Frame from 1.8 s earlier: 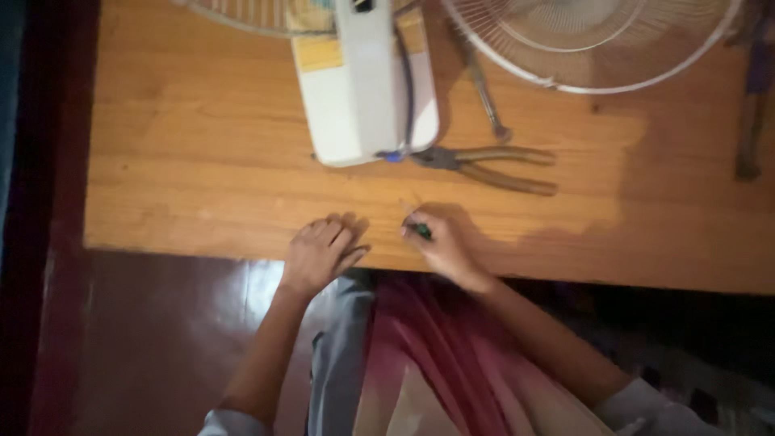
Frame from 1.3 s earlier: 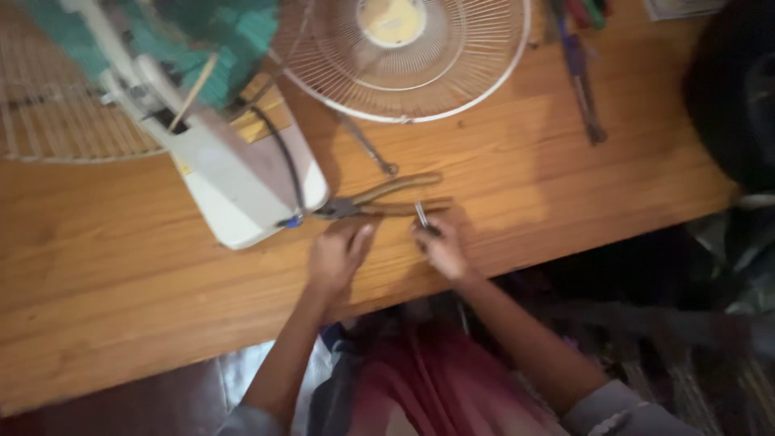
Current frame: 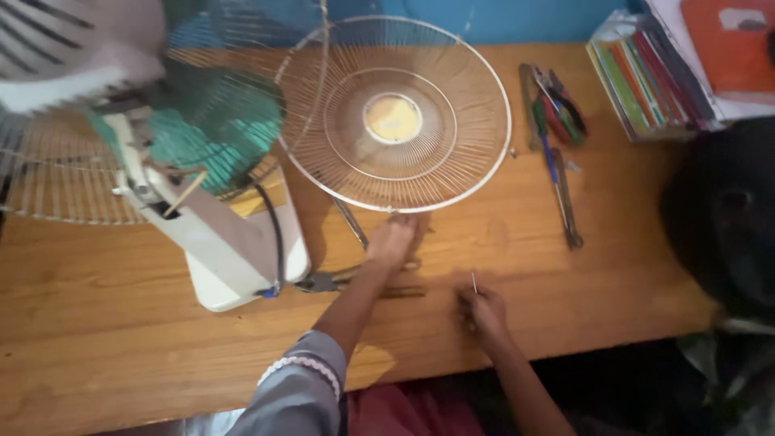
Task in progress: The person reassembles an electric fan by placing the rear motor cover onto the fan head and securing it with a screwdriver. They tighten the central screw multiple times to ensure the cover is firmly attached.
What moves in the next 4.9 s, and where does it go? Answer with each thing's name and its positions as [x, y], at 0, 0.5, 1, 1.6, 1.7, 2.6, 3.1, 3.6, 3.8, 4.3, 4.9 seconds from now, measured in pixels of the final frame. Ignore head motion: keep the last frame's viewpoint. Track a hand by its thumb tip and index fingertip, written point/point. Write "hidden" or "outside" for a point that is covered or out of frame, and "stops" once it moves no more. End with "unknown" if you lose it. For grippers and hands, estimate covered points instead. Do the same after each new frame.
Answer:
green-handled screwdriver: [476, 291] [478, 292] [420, 224] outside outside outside outside outside outside outside outside
white table fan with teal blades: [127, 103] [127, 103] [127, 103] outside outside [81, 1] [83, 4] [95, 4] [93, 8] stops
left hand: [407, 245]/[410, 215] [430, 242]/[430, 235] [318, 171]/[322, 155] outside outside outside outside outside outside outside outside
right hand: [464, 290]/[460, 295] [463, 291]/[460, 299] [397, 229]/[400, 229] outside outside outside outside outside outside outside outside

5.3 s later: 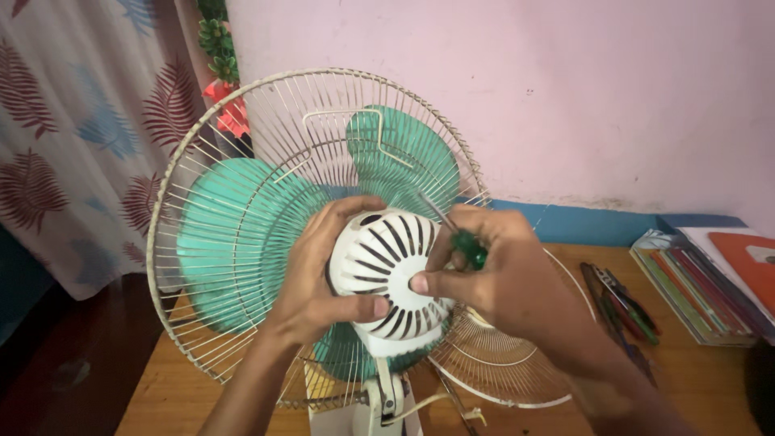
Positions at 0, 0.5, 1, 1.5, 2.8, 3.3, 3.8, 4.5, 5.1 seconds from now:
green-handled screwdriver: [460, 237] [459, 256] [476, 242] [545, 296] [484, 303] [490, 294] [480, 309] [483, 318] [491, 307]
white table fan with teal blades: [366, 274] [363, 278] [369, 293] [369, 326] [355, 307] [357, 300] [354, 302] stops
small metal screw: hidden hidden [408, 282] hidden [412, 301] [413, 295] [413, 301] [413, 306] [414, 293]
left hand: [382, 308]/[377, 208] [382, 310]/[374, 209] [382, 304]/[355, 206] [440, 304]/[434, 283] [401, 283]/[409, 245] [401, 287]/[417, 259] stops
right hand: [420, 292]/[443, 278] [418, 289]/[438, 278] [460, 268]/[447, 222] [504, 317]/[533, 259] [475, 305]/[506, 273] [486, 289]/[522, 259] [467, 308]/[509, 289] [477, 324]/[504, 302] [499, 308]/[525, 288]

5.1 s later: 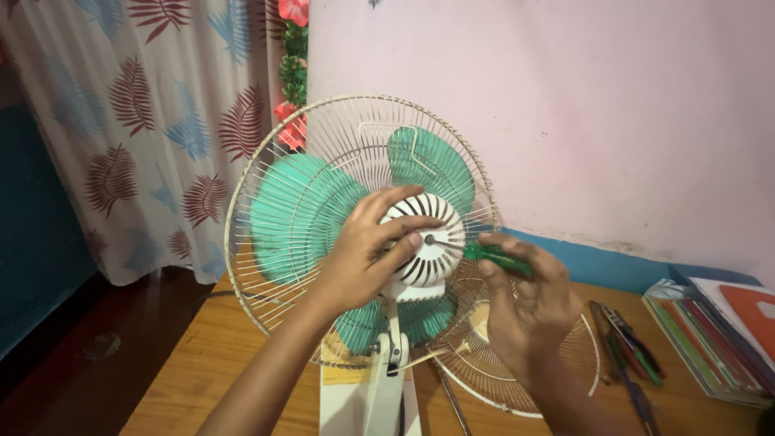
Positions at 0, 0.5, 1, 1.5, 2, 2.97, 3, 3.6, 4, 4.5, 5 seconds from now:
green-handled screwdriver: [483, 253] [470, 243] [469, 245] [462, 249] [470, 255] [480, 249] [479, 249] [477, 248] [471, 250] [463, 248] [471, 250]
left hand: [420, 239]/[437, 226] [430, 243]/[444, 228] [442, 249]/[445, 238] [459, 263]/[460, 243] [456, 273]/[463, 237] [428, 263]/[436, 225] [429, 262]/[436, 225] [428, 261]/[435, 238] [430, 255]/[432, 241] [438, 251]/[442, 230] [438, 249]/[446, 240]
right hand: [489, 256]/[507, 239] [468, 253]/[479, 222] [462, 248]/[480, 224] [472, 261]/[465, 220] [477, 267]/[489, 249] [509, 257]/[516, 241] [509, 256]/[516, 240] [510, 263]/[506, 245] [507, 265]/[499, 250] [478, 256]/[467, 226] [464, 262]/[492, 229]

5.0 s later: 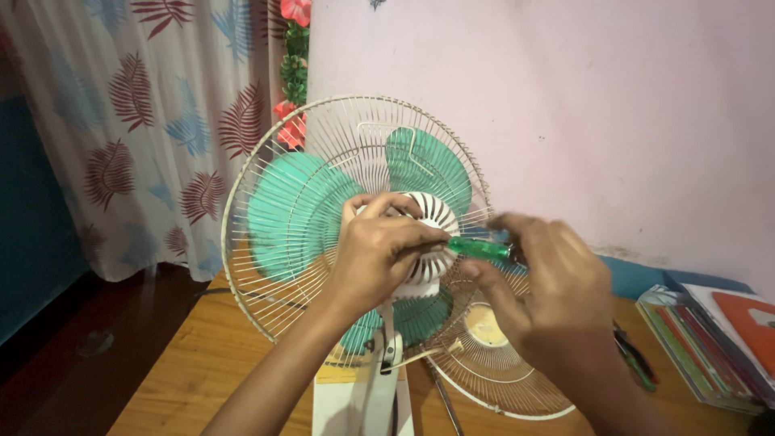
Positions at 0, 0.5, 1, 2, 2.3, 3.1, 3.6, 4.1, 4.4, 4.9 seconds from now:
green-handled screwdriver: [470, 247] [460, 246] [463, 250] [475, 260] [469, 269] [473, 273] [475, 276] [461, 272] stops
white table fan with teal blades: [380, 249] [382, 249] [379, 247] [375, 246] [358, 239] [349, 232] stops
left hand: [437, 247]/[444, 238] [426, 246]/[435, 219] [428, 248]/[436, 235] [421, 248]/[422, 215] [416, 245]/[425, 227] [401, 262]/[418, 234] [402, 258]/[419, 235] [404, 255]/[419, 234] [404, 256]/[417, 235] [408, 251]/[414, 237]
right hand: [463, 259]/[490, 227] [482, 269]/[478, 250] [486, 276]/[482, 258] [468, 272]/[485, 264] [450, 265]/[462, 253] [413, 270]/[425, 266] [447, 272]/[468, 266] [440, 273]/[460, 269] [437, 267]/[455, 271] [434, 266]/[451, 283]

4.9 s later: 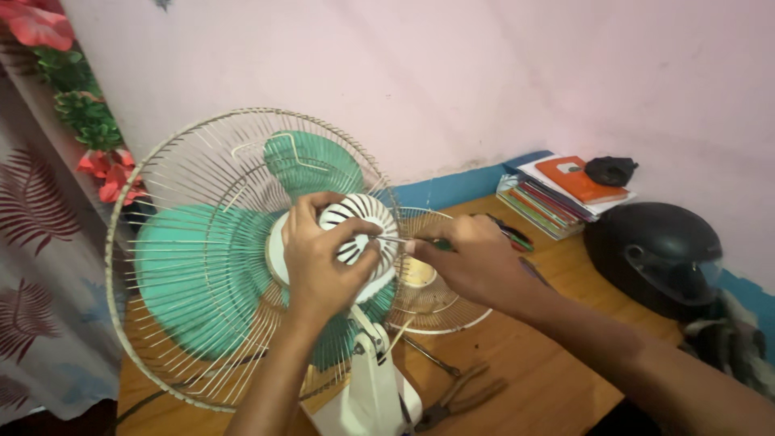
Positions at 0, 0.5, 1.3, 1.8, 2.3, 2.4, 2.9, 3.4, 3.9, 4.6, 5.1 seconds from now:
green-handled screwdriver: [430, 243] [406, 238] [420, 240] [430, 240] [414, 240] [406, 238] [428, 240] [425, 239] [400, 238] [385, 240] [411, 237]
right hand: [406, 249]/[422, 254] [402, 231]/[423, 247] [392, 240]/[379, 236] [422, 251]/[430, 237] [402, 247]/[412, 238] [402, 242]/[411, 234] [408, 246]/[422, 243] [407, 242]/[421, 240] [407, 244]/[428, 249] [412, 250]/[408, 237] [410, 252]/[410, 238]

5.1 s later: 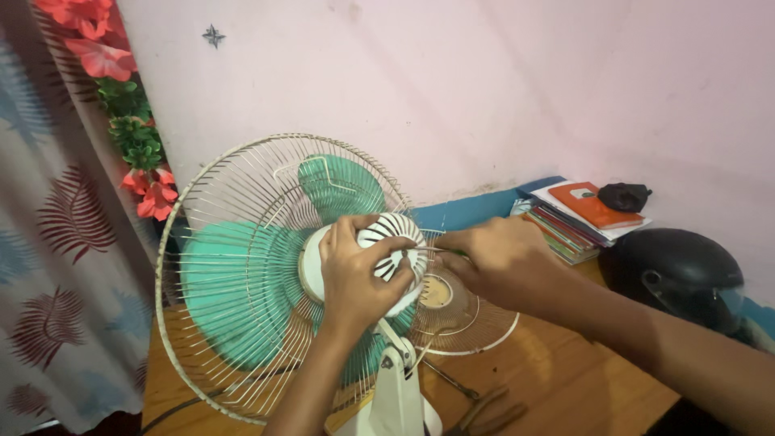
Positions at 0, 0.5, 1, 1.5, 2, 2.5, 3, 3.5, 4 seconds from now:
green-handled screwdriver: [441, 249] [425, 252] [423, 252] [433, 254] [416, 252] [444, 237] [443, 233] [446, 219] [363, 189]
white table fan with teal blades: [340, 276] [344, 272] [342, 270] [333, 273] [330, 272] [329, 276] [333, 277] [354, 279] [357, 282]
left hand: [407, 266]/[408, 248] [410, 267]/[410, 242] [409, 265]/[410, 243] [408, 268]/[407, 243] [405, 263]/[402, 241] [402, 256]/[403, 242] [412, 244]/[394, 226] [409, 255]/[380, 208] [434, 255]/[377, 213]
right hand: [440, 262]/[439, 250] [439, 262]/[433, 251] [434, 261]/[443, 254] [445, 271]/[443, 265] [436, 258]/[431, 244] [436, 236]/[435, 219] [410, 239]/[403, 227] [415, 227]/[408, 221] [352, 207]/[357, 218]

